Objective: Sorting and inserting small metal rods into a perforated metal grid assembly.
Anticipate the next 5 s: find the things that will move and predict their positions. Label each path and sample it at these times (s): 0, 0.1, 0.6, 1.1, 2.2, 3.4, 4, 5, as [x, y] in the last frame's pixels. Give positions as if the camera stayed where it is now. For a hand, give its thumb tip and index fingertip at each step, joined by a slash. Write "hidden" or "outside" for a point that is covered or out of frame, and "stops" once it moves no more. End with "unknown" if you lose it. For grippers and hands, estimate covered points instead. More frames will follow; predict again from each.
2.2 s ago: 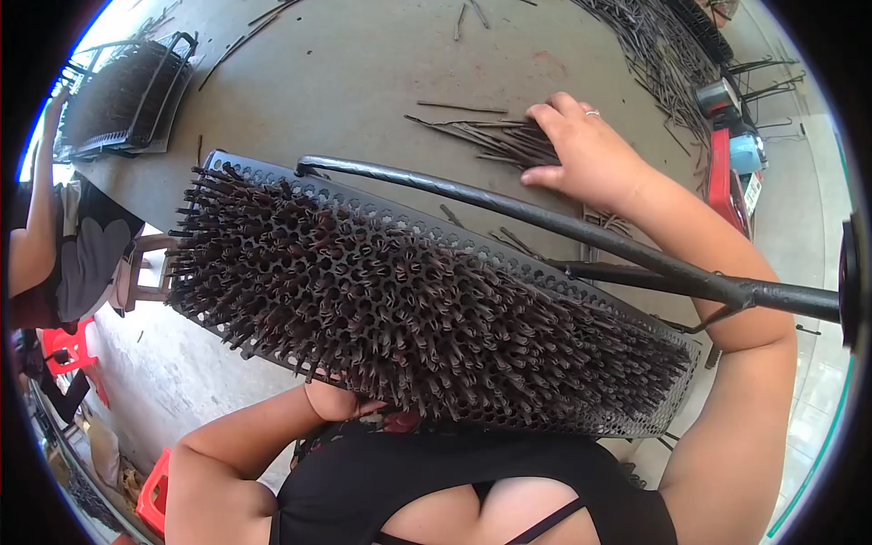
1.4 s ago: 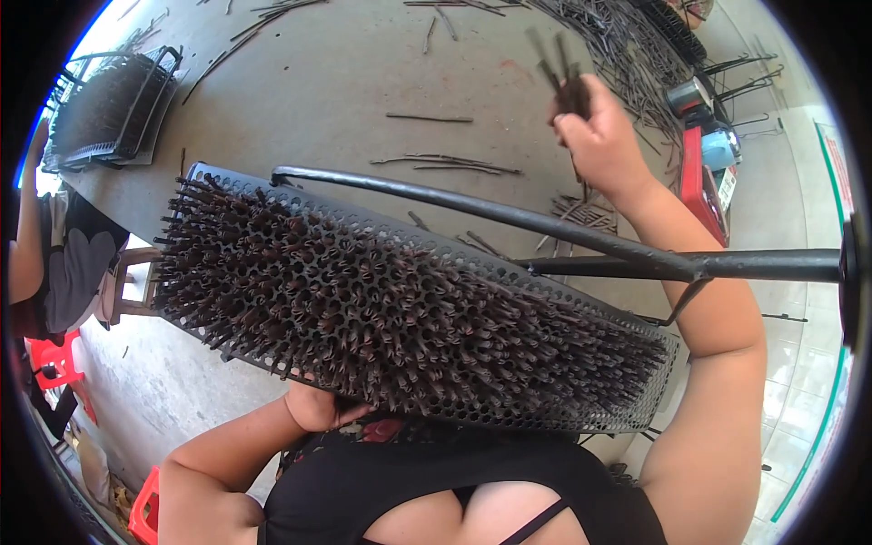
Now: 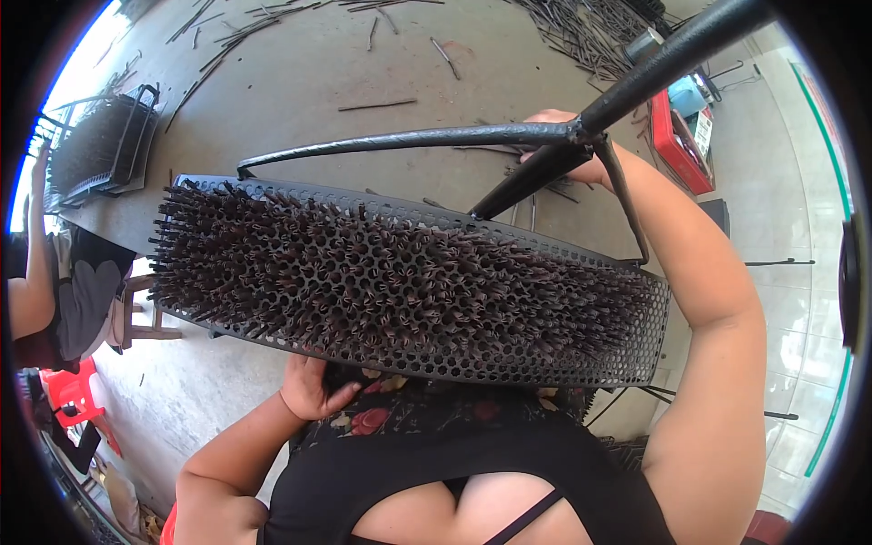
bundle of thin dark metal rods: [534, 163] [537, 164] [519, 168] [548, 180] [563, 104] [494, 477] [516, 441] [490, 431]
left hand: [354, 387]/[339, 326] [353, 387]/[338, 327] [352, 388]/[322, 318] [353, 387]/[333, 322] [348, 376]/[327, 330] [516, 413]/[517, 434] [480, 398]/[490, 410] [520, 445]/[484, 378]
right hand: [529, 160]/[527, 129] [530, 180]/[523, 140] [510, 221]/[510, 145] [547, 208]/[544, 155] [556, 124]/[562, 110] [486, 493]/[459, 466] [505, 445]/[504, 421] [540, 409]/[492, 403]

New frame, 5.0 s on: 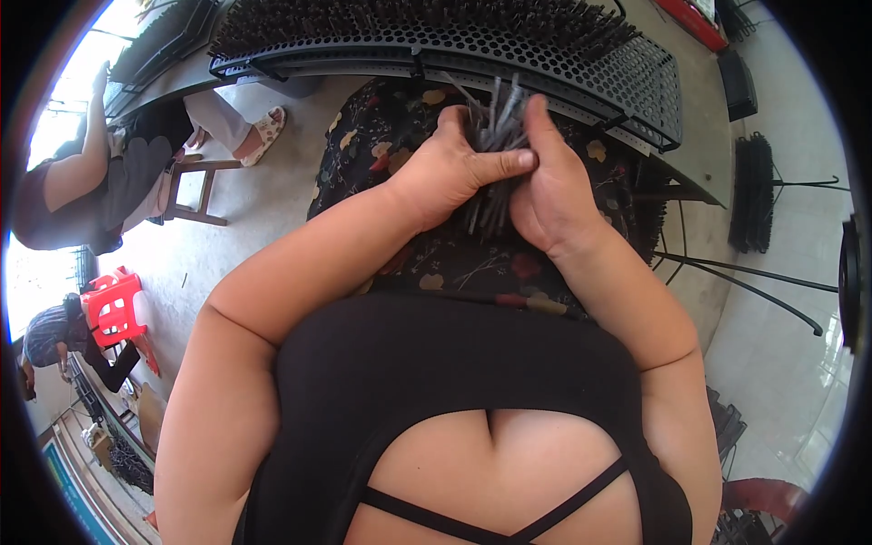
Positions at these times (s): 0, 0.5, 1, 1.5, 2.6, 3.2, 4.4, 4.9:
bundle of thin dark metal rods: [495, 150] [459, 144] [474, 185] [467, 177] [438, 149] [445, 151] [398, 141] [447, 153]
left hand: [525, 147]/[489, 116] [488, 143]/[485, 118] [502, 213]/[526, 168] [487, 203]/[508, 178] [433, 164]/[493, 128] [448, 197]/[488, 151] [390, 191]/[447, 156] [474, 139]/[478, 140]
right hand: [538, 99]/[487, 101] [474, 145]/[493, 94] [467, 126]/[469, 112] [466, 140]/[471, 100] [620, 69]/[497, 35] [571, 78]/[470, 63] [666, 81]/[546, 52] [554, 119]/[553, 147]

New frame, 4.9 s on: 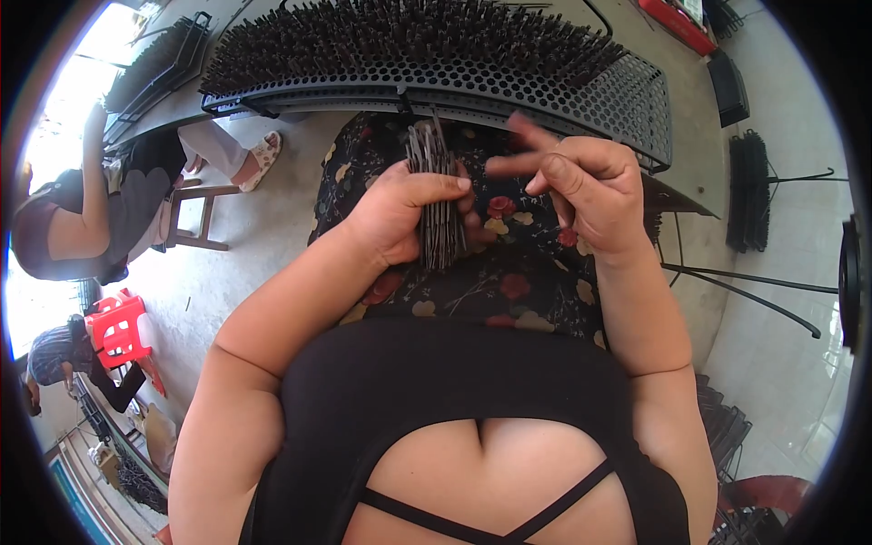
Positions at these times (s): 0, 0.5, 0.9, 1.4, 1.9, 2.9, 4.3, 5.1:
bundle of thin dark metal rods: [436, 193] [452, 192] [462, 213] [458, 194] [423, 160] [435, 213] [402, 140] [397, 148]
left hand: [462, 178]/[466, 178] [487, 203]/[488, 184] [483, 248]/[502, 218] [479, 234]/[492, 203] [456, 171]/[457, 166] [450, 268]/[469, 226] [434, 158]/[433, 152] [429, 168]/[430, 149]
right hand: [539, 159]/[539, 186] [539, 135]/[529, 106] [450, 171]/[437, 141] [496, 145]/[490, 136] [530, 23]/[540, 4] [414, 215]/[407, 191] [544, 48]/[558, 44] [511, 64]/[511, 44]

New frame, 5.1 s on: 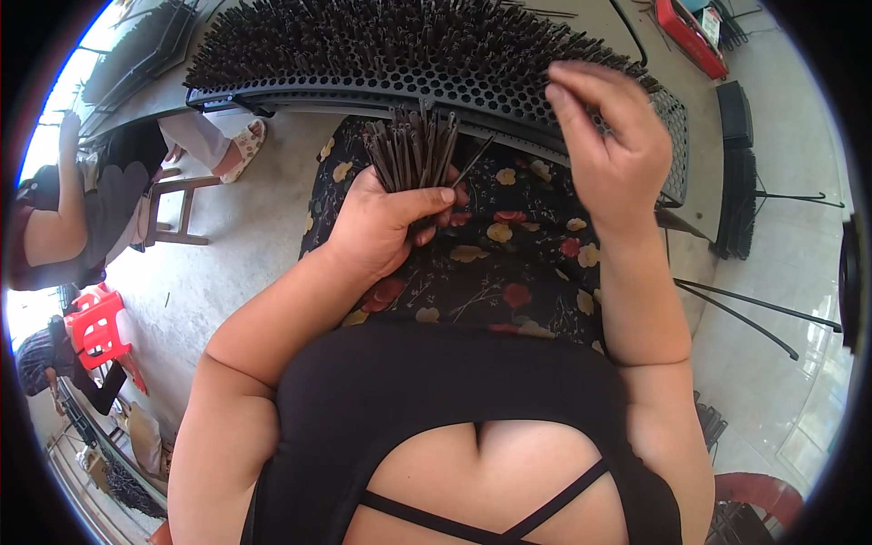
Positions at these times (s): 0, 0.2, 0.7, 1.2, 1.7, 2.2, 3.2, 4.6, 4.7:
bundle of thin dark metal rods: [413, 166] [430, 170] [434, 170] [434, 167] [429, 166] [434, 171] [447, 164] [466, 158] [465, 158]
thin dark metal rod: [471, 163] [474, 167] [578, 94] [571, 88] hidden hidden hidden hidden hidden
left hand: [448, 192]/[448, 169] [471, 204]/[475, 181] [472, 206]/[466, 192] [468, 203]/[461, 190] [458, 195]/[463, 178] [469, 202]/[473, 186] [474, 190]/[475, 190] [501, 191]/[499, 185] [501, 191]/[500, 185]
right hand: [551, 93]/[556, 72] [491, 165]/[493, 116] [609, 96]/[621, 83] [593, 90]/[598, 79] [538, 109]/[544, 87] [560, 133]/[559, 112] [568, 67]/[559, 28] [629, 103]/[639, 94] [625, 102]/[635, 93]

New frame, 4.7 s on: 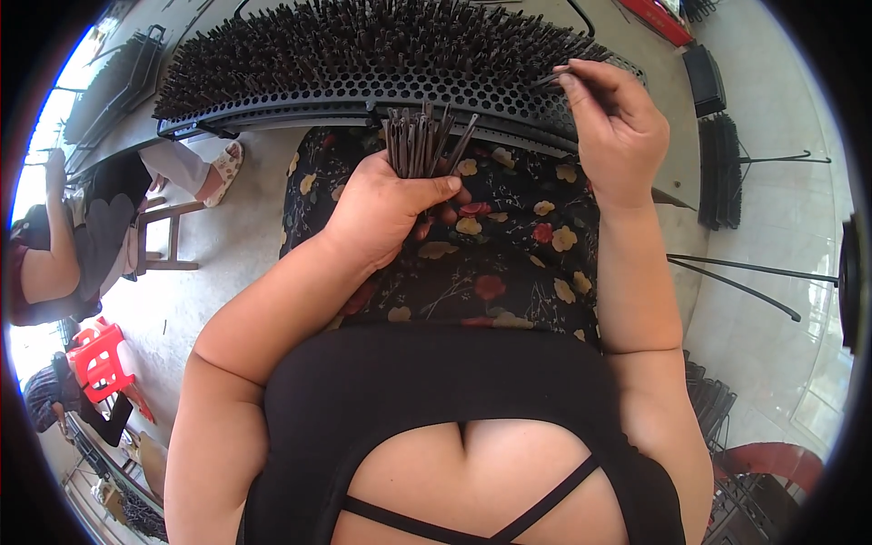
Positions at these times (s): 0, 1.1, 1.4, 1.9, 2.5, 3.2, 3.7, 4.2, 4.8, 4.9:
bundle of thin dark metal rods: [417, 153] [423, 161] [440, 175] [439, 178] [329, 154] [307, 159] [298, 159] [304, 161] [316, 159] [316, 160]
thin dark metal rod: hidden [451, 107] [474, 122] [581, 86] hidden hidden hidden hidden hidden hidden
left hand: [456, 180]/[455, 175] [456, 189]/[457, 190] [469, 209]/[469, 201] [461, 210]/[460, 205] [373, 174]/[376, 156] [344, 163]/[343, 161] [339, 160]/[343, 155] [343, 164]/[348, 160] [354, 165]/[360, 163] [354, 165]/[360, 164]
right hand: [572, 73]/[580, 62] [584, 72]/[611, 54] [533, 105]/[537, 83] [595, 77]/[612, 75] [413, 45]/[426, 19] [341, 34]/[345, 14] [363, 76]/[370, 47] [363, 89]/[357, 67] [394, 38]/[394, 25] [391, 43]/[389, 31]

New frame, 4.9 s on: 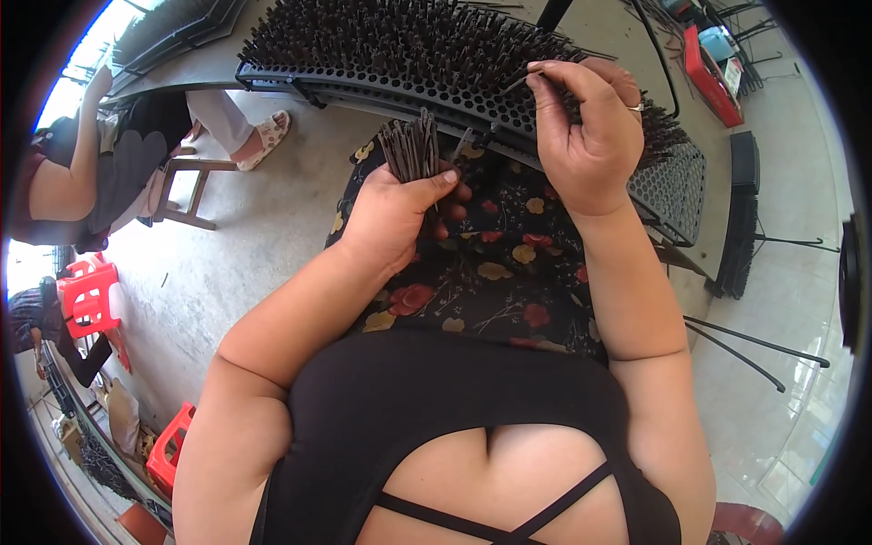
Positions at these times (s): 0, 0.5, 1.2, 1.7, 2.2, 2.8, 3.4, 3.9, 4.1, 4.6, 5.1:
bundle of thin dark metal rods: [413, 157] [430, 153] [432, 158] [437, 166] [464, 186] [448, 173] [459, 178] [460, 179] [458, 180] [486, 170] [502, 185]
thin dark metal rod: hidden hidden [523, 127] [553, 103] hidden hidden hidden hidden hidden hidden hidden
thin dark metal rod: hidden hidden hidden hidden hidden hidden [608, 126] [583, 122] hidden hidden hidden
thin dark metal rod: hidden hidden hidden hidden hidden hidden [504, 172] [504, 174] [504, 173] [537, 167] [537, 183]
left hand: [452, 173]/[454, 174] [468, 178]/[472, 167] [472, 186]/[475, 180] [470, 193]/[473, 188] [484, 221]/[485, 215] [479, 198]/[487, 187] [489, 207]/[498, 203] [487, 207]/[495, 206] [487, 207]/[495, 205] [518, 199]/[524, 195] [527, 223]/[533, 212]
right hand: [532, 77]/[544, 69] [545, 84]/[564, 66] [551, 103]/[565, 80] [566, 97]/[580, 89] [507, 152]/[503, 122] [586, 102]/[591, 94] [633, 135]/[647, 123] [596, 126]/[601, 113] [584, 112]/[590, 93] [581, 142]/[586, 124] [549, 182]/[552, 154]

